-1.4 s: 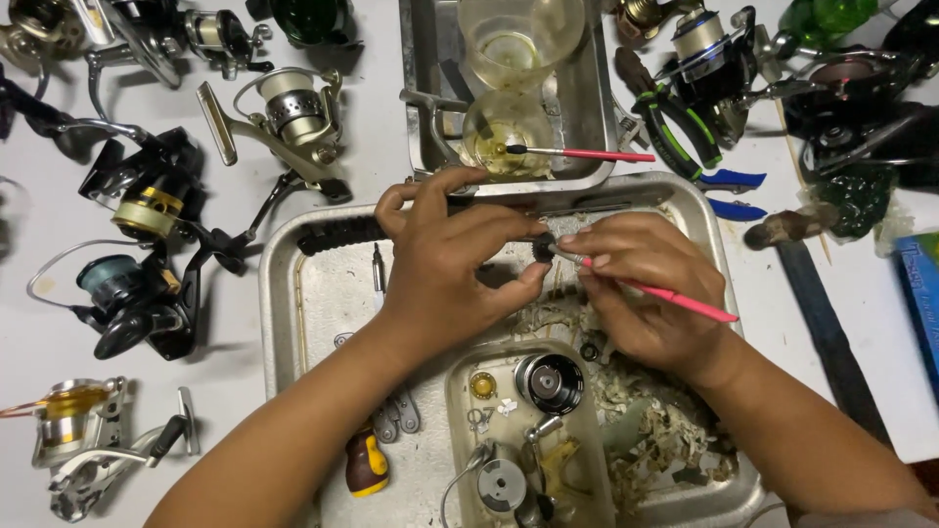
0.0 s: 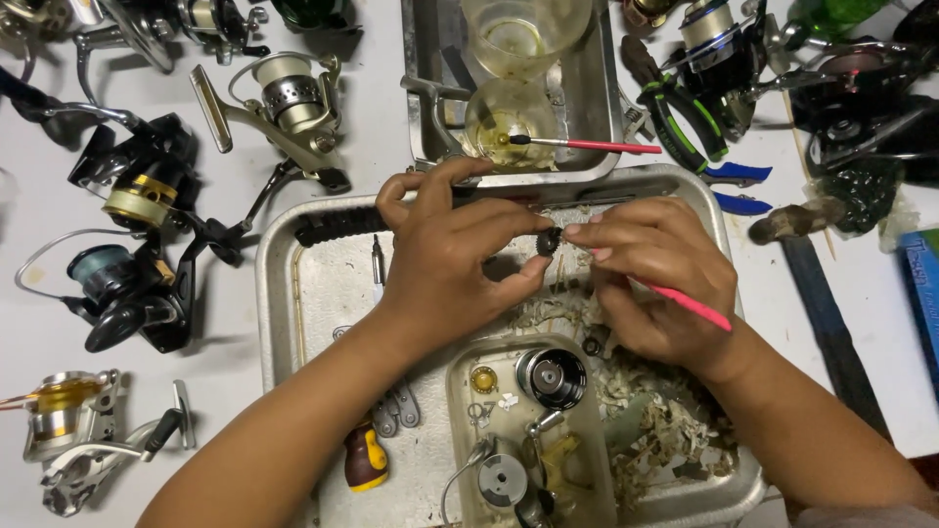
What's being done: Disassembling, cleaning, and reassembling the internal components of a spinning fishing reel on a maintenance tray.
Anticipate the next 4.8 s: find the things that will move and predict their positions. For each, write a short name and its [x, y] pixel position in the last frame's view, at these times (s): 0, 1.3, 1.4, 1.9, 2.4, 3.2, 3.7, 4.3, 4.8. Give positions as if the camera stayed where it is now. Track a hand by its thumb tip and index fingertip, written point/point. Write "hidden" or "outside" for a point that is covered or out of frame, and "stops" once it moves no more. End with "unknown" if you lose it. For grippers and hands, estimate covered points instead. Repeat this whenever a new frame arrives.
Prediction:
pink-handled paintbrush: [657, 289] [671, 267] [668, 255] [681, 217] [672, 210] [663, 215] [661, 217] [683, 247] [674, 237]
left hand: [547, 260]/[546, 227] [540, 254]/[536, 209] [540, 254]/[536, 209] [549, 261]/[546, 220] [549, 269]/[547, 226] [552, 269]/[551, 230] [552, 275]/[551, 232] [547, 263]/[541, 221] [554, 263]/[535, 223]
right hand: [601, 262]/[603, 258] [609, 267]/[634, 257] [609, 253]/[634, 247] [631, 225]/[646, 217] [623, 229]/[643, 210] [621, 231]/[642, 211] [615, 235]/[638, 222] [633, 253]/[664, 242] [626, 243]/[650, 234]

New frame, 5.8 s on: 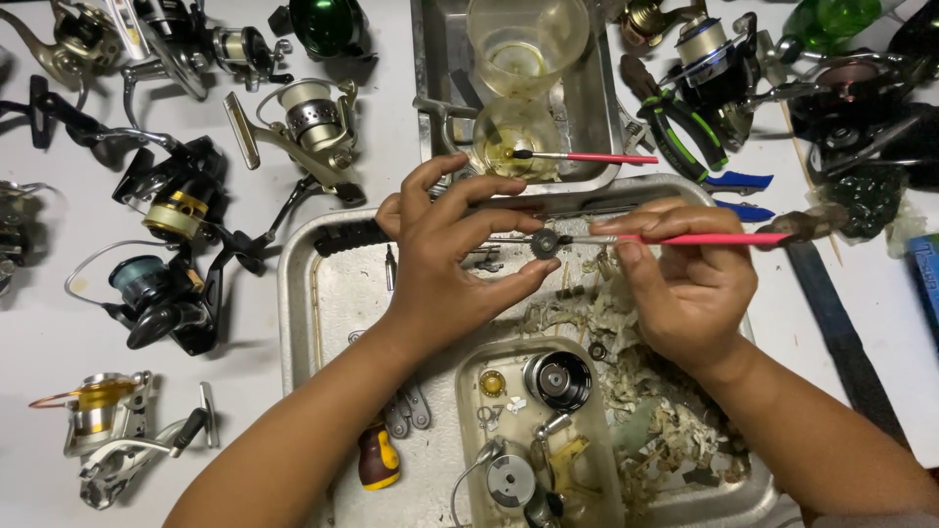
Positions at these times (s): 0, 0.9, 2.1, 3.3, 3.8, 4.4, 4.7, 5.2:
pink-handled paintbrush: [669, 239] [811, 314] hidden hidden hidden hidden hidden hidden
small round metal gear: [544, 243] [531, 229] [531, 235] [519, 205] stops
silver spinning reel body housing: [458, 164] [458, 164] [458, 164] [452, 178] [458, 181] [458, 182] [459, 184] [444, 178]
left hand: [553, 265]/[534, 227] [534, 248]/[521, 213] [538, 256]/[532, 220] [459, 237]/[446, 159] [454, 232]/[454, 167] [458, 224]/[460, 163] [458, 224]/[459, 167] [448, 217]/[435, 164]
right hand: [627, 239]/[650, 232] [765, 288]/[776, 274] [589, 258]/[602, 251] [540, 202]/[531, 209] stops

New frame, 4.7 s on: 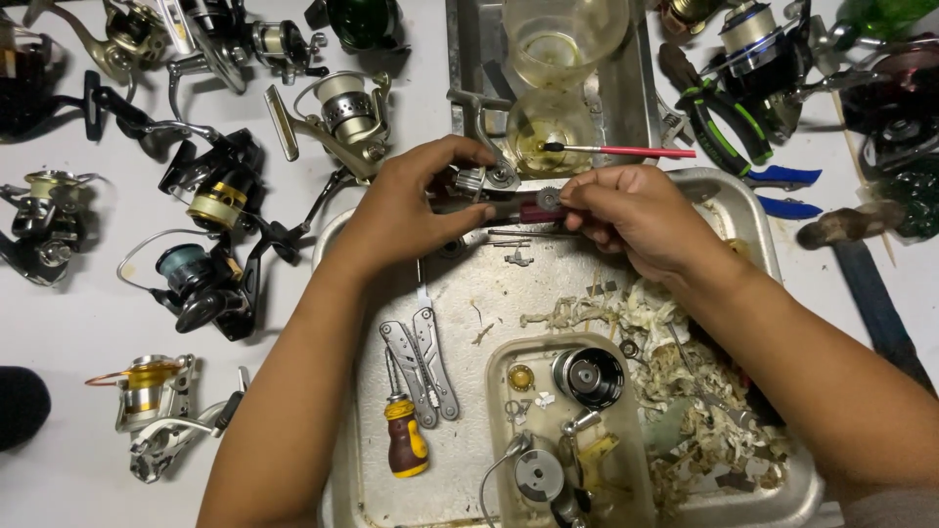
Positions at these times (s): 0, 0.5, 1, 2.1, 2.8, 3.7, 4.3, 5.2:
silver spinning reel body housing: [490, 172] [476, 166] [521, 201] [519, 201] [514, 201] [520, 193] [533, 208] [531, 209]
left hand: [488, 212]/[491, 155] [478, 205]/[466, 151] [521, 233]/[514, 187] [524, 231]/[512, 185] [520, 231]/[508, 177] [528, 226]/[518, 171] [540, 241]/[533, 187] [534, 241]/[529, 189]
right hand: [570, 195]/[560, 201] [574, 192]/[564, 197] [570, 203]/[560, 208] [574, 194]/[562, 202] [547, 222]/[546, 196] [538, 227]/[554, 194] [549, 227]/[557, 218] [565, 235]/[565, 229]

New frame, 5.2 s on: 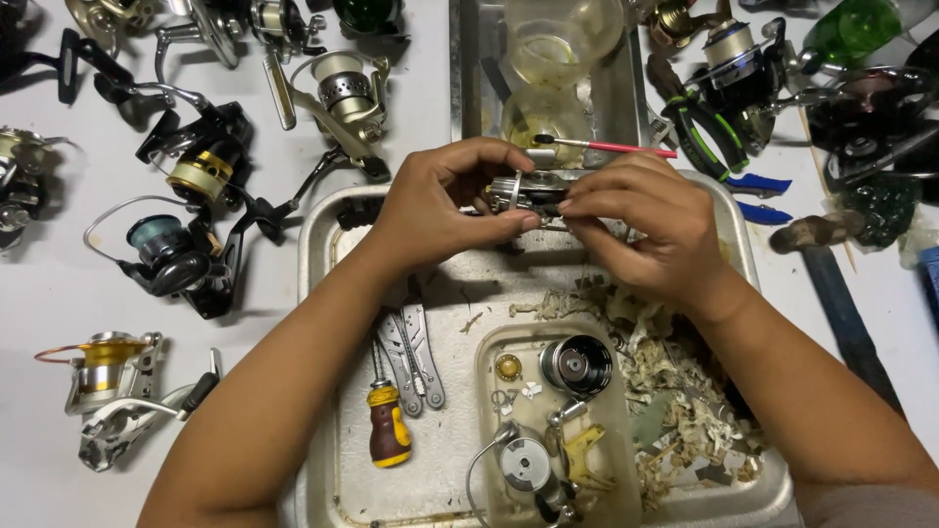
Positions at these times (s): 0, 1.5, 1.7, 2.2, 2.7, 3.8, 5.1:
right hand: [564, 219]/[566, 213] [556, 220]/[562, 211] [558, 222]/[563, 211] [563, 221]/[590, 181] [567, 219]/[596, 168] [563, 219]/[609, 122] [558, 218]/[568, 210]

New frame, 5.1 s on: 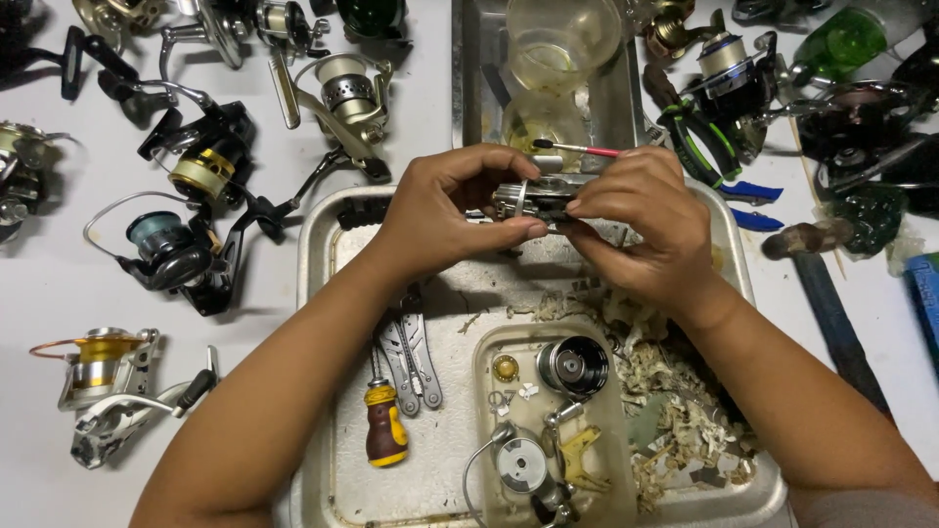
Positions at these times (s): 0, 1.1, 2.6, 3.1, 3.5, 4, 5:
silver spinning reel body housing: [537, 199] [539, 207] [543, 220] [555, 244] [552, 228] [552, 206] [542, 220]
left hand: [545, 227]/[536, 172] [545, 234]/[540, 179] [529, 253]/[534, 190] [539, 272]/[549, 219] [538, 253]/[549, 199] [555, 250]/[554, 180] [537, 231]/[521, 221]
right hand: [559, 220]/[569, 212] [567, 223]/[575, 220] [572, 221]/[593, 166] [574, 239]/[570, 191] [569, 233]/[562, 202] [576, 219]/[568, 168] [559, 236]/[545, 196]

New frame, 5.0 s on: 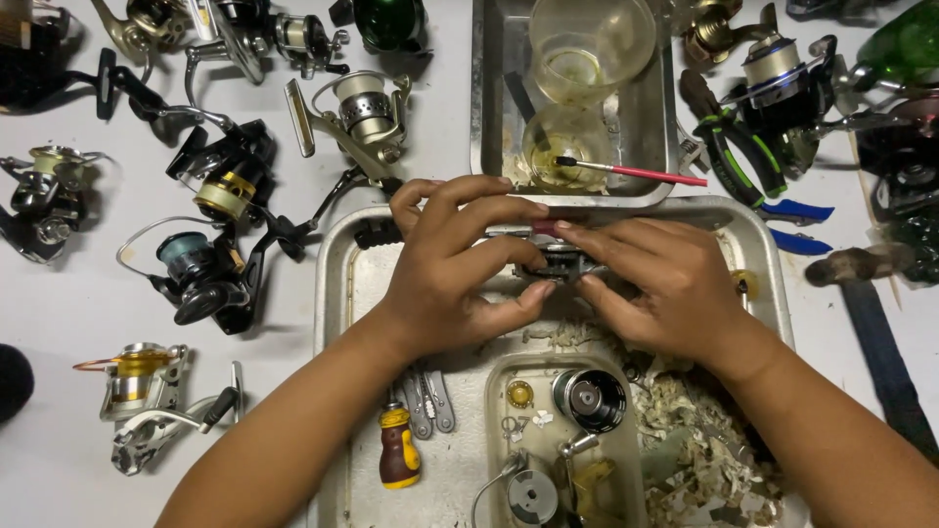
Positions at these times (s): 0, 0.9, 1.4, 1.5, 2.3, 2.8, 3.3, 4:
silver spinning reel body housing: [558, 261] [546, 261] [551, 257] [551, 258] [557, 264] [573, 277] [583, 292] [574, 285]
left hand: [551, 275]/[534, 265] [546, 275]/[532, 241] [536, 267]/[532, 237] [538, 266]/[533, 238] [548, 294]/[543, 271] [566, 322]/[566, 239] [564, 318]/[574, 261] [561, 309]/[567, 251]
right hand: [577, 273]/[563, 233] [570, 288]/[565, 242] [572, 283]/[564, 241] [572, 285]/[564, 239] [580, 275]/[568, 234] [598, 280]/[583, 236] [592, 285]/[570, 244] [561, 282]/[556, 243]

